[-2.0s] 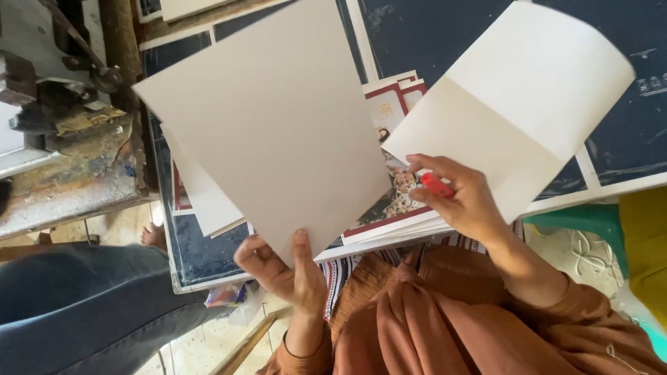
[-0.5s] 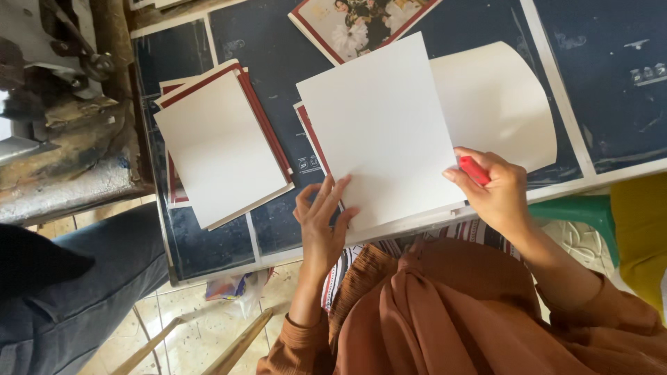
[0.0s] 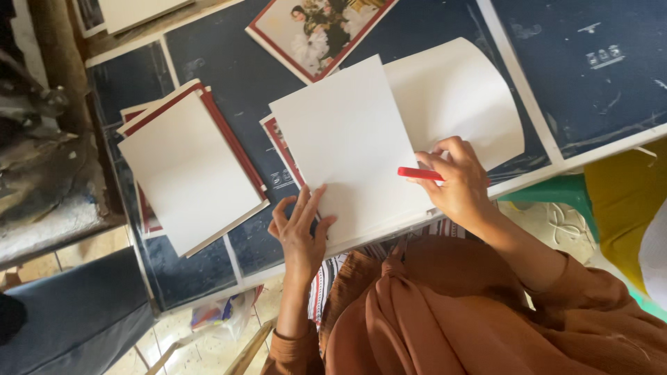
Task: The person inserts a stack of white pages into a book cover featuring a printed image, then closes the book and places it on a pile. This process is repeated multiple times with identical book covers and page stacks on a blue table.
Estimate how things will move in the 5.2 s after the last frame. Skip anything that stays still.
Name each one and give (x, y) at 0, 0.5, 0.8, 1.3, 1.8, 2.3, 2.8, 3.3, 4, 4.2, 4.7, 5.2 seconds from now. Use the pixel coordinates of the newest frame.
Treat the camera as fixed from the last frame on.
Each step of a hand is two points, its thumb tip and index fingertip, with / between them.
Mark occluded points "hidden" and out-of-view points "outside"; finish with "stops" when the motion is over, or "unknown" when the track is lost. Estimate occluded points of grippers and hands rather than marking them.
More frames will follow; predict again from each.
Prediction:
red pen-shaped tool: (429, 175) (511, 114) (563, 121) (418, 194) (400, 83) (317, 60) (395, 106) outside (467, 26) (443, 96) (430, 176) (420, 188)
red-bordered photo cover: (438, 120) (438, 120) (421, 144) (343, 154) (346, 154) (372, 174) (372, 174) (372, 174) hidden hidden hidden hidden
white insert sheet: (349, 151) (359, 161) (355, 163) hidden hidden hidden hidden hidden hidden hidden hidden hidden
red-bordered photo cover: (321, 28) (321, 28) (321, 28) (321, 28) (321, 28) (327, 3) (246, 141) (364, 153) (385, 151) (394, 146) stops
white insert sheet: (190, 172) (190, 172) (190, 172) (190, 172) (190, 172) (190, 172) (190, 172) (190, 172) (189, 173) (170, 150) (332, 152) (337, 163)
left hand: (335, 219)/(322, 190) (334, 218)/(323, 191) (333, 220)/(323, 193) (351, 229)/(318, 182) (353, 231)/(321, 184) (353, 234)/(319, 185) (378, 186)/(336, 164) (240, 202)/(237, 187) (185, 206)/(147, 219) (172, 212)/(149, 221) (318, 223)/(296, 197) (327, 229)/(306, 201)
right hand: (411, 173)/(420, 158) (488, 119)/(524, 95) (582, 113)/(516, 131) (411, 201)/(392, 191) (378, 88)/(371, 79) (314, 70)/(323, 63) (343, 156)/(348, 158) (510, 54)/(499, 55) (437, 60)/(457, 10) (418, 120)/(423, 83) (406, 187)/(411, 172) (401, 188)/(405, 173)

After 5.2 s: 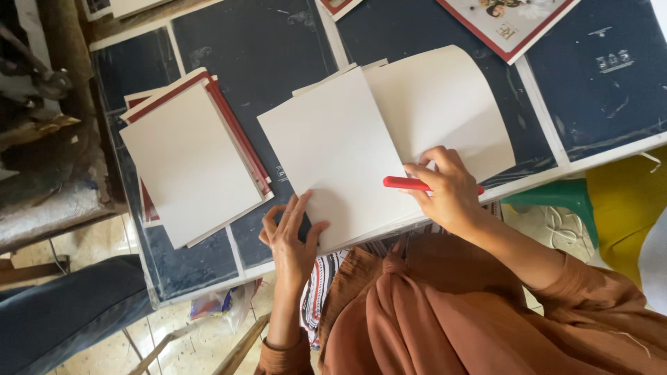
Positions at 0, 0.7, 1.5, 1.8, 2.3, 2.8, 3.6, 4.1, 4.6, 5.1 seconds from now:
red pen-shaped tool: (422, 185) (582, 116) (421, 144) (371, 28) outside (388, 205) (561, 120) (547, 127) (546, 131) (550, 131)
red-bordered photo cover: (422, 130) (409, 146) (352, 153) (358, 156) (358, 156) (358, 156) hidden hidden hidden hidden
white insert sheet: (339, 158) (354, 160) hidden hidden hidden hidden hidden hidden hidden hidden
red-bordered photo cover: (339, 5) (339, 5) (339, 5) (339, 5) outside (342, 130) (402, 144) stops
left hand: (328, 224)/(307, 195) (327, 214)/(328, 183) (337, 231)/(320, 186) (334, 229)/(318, 186) (314, 197)/(311, 180) (346, 221)/(342, 220) (429, 249)/(408, 214) unknown
right hand: (403, 185)/(407, 170) (595, 117)/(508, 113) (407, 150)/(393, 143) (336, 39)/(354, 6) (326, 5)/(332, 22) (367, 207)/(350, 213) (539, 124)/(549, 134) (527, 128)/(553, 127) (529, 130)/(553, 130) (534, 131)/(558, 135)

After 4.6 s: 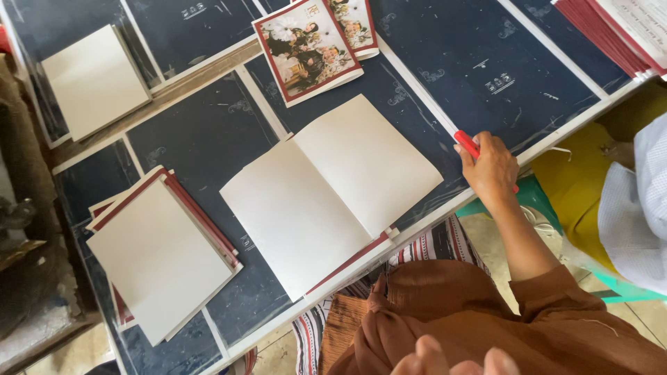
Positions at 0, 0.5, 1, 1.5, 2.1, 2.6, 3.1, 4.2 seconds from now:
red pen-shaped tool: (470, 147) (474, 147) (477, 156) (382, 225) (375, 223) (466, 157) (451, 144) (364, 204)
red-bordered photo cover: (331, 190) (331, 190) (331, 190) (331, 190) (331, 190) (336, 192) (352, 190) (324, 203)
white insert sheet: (159, 260) (161, 258) (117, 255) (286, 204) (287, 215) (289, 214) (308, 214) (285, 240)
left hand: outside/(531, 98) (180, 299)/(110, 342) (155, 332)/(129, 346) (291, 287)/(275, 271) (294, 286)/(280, 267) (346, 234)/(310, 197) (363, 242)/(340, 205) (242, 226)/(229, 203)
right hand: (457, 150)/(476, 145) (461, 149)/(481, 148) (457, 145)/(472, 157) (366, 239)/(364, 212) (353, 235)/(355, 209) (444, 159)/(437, 153) (473, 154)/(455, 149) (355, 216)/(342, 186)

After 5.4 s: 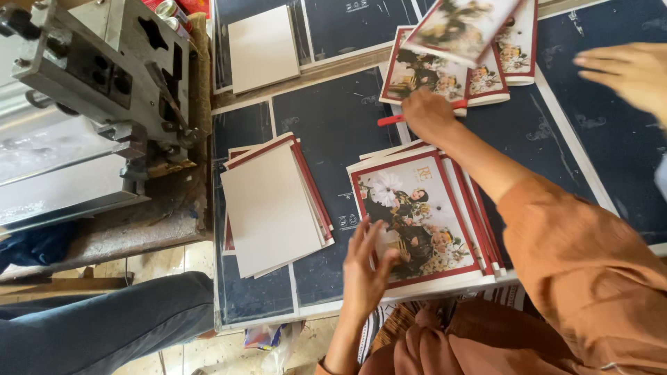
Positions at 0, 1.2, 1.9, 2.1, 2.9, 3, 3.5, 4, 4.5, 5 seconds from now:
red pen-shaped tool: (417, 114) (587, 207) (644, 234) (648, 234) (601, 233) (588, 227) (499, 244) (476, 242) (488, 245) (635, 219)
red-bordered photo cover: (425, 75) (457, 210) (446, 208) (446, 208) (446, 208) (446, 208) (446, 208) (446, 208) (446, 208) (464, 202)
white insert sheet: (271, 210) (271, 210) (266, 207) (266, 208) (263, 207) (261, 207) (386, 198) (397, 205) (403, 210) (408, 214)
left hand: (396, 250)/(383, 222) (370, 286)/(369, 289) (271, 241)/(231, 239) (270, 240)/(223, 240) (248, 244)/(231, 242) (246, 243)/(231, 244) (360, 261)/(339, 244) (377, 268)/(364, 239) (379, 268)/(365, 238) (375, 264)/(363, 237)
right hand: (418, 110)/(415, 108) (554, 210)/(554, 198) (596, 219)/(594, 215) (602, 220)/(596, 215) (559, 228)/(553, 223) (549, 230)/(547, 237) (464, 244)/(465, 232) (460, 240)/(460, 229) (470, 239)/(476, 220) (659, 215)/(586, 207)

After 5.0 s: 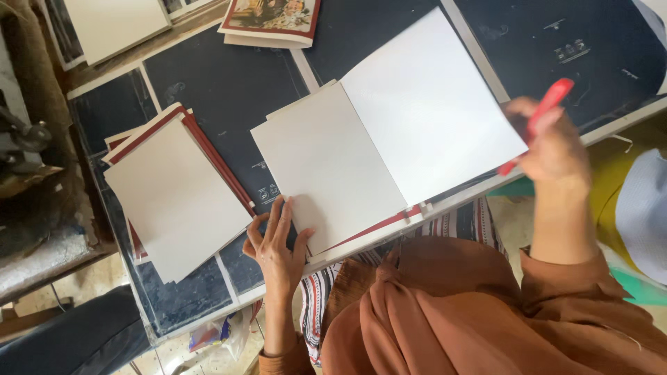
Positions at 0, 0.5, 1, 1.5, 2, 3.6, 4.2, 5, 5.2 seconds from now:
red pen-shaped tool: (538, 123) (385, 214) (430, 185) (317, 35) (370, 180) hidden (392, 172) (399, 168) (401, 170)
red-bordered photo cover: (384, 141) (322, 163) (329, 162) (336, 167) (336, 167) hidden hidden hidden hidden
red-bordered photo cover: (271, 19) (271, 19) (271, 19) (244, 18) (299, 154) (369, 129) stops
white insert sheet: (175, 200) (175, 200) (175, 200) (175, 200) (175, 200) (170, 195) (270, 146) (315, 160) (315, 163)
left hand: (309, 226)/(290, 202) (322, 235)/(270, 192) (323, 236)/(302, 199) (318, 231)/(303, 198) (273, 223)/(286, 208) (181, 227)/(123, 241) (263, 231)/(204, 224) (301, 225)/(282, 200) (303, 226)/(283, 200)
right hand: (557, 114)/(496, 120) (363, 240)/(354, 214) (401, 196)/(386, 192) (288, 49)/(291, 32) (361, 190)/(359, 186) unknown

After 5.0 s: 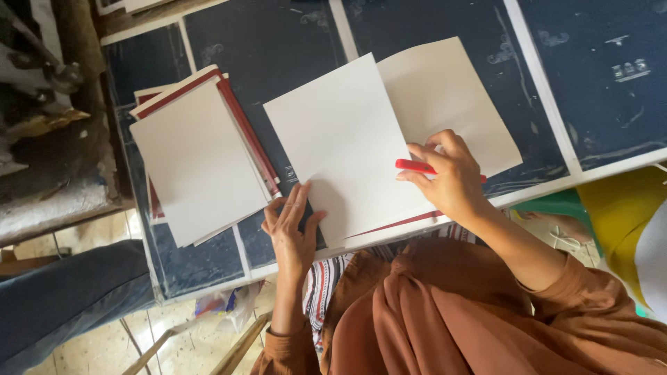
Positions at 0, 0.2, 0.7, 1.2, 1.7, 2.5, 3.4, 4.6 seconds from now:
red pen-shaped tool: (432, 170) (434, 172) (513, 240) (458, 234) (429, 235) (409, 26) outside outside
red-bordered photo cover: (432, 120) (432, 120) (432, 120) (404, 140) (360, 150) (366, 156) stops
red-bordered cover with printed text: hidden hidden hidden hidden hidden outside outside (663, 59)
left hand: (323, 213)/(308, 185) (324, 214)/(308, 185) (338, 214)/(316, 181) (335, 210)/(312, 176) (345, 220)/(306, 172) (340, 214)/(326, 183) (515, 341)/(528, 316) (283, 198)/(277, 187)
right hand: (401, 174)/(409, 149) (401, 176)/(410, 151) (484, 228)/(458, 215) (434, 235)/(425, 201) (416, 238)/(406, 209) (377, 32)/(389, 3) (435, 1)/outside outside

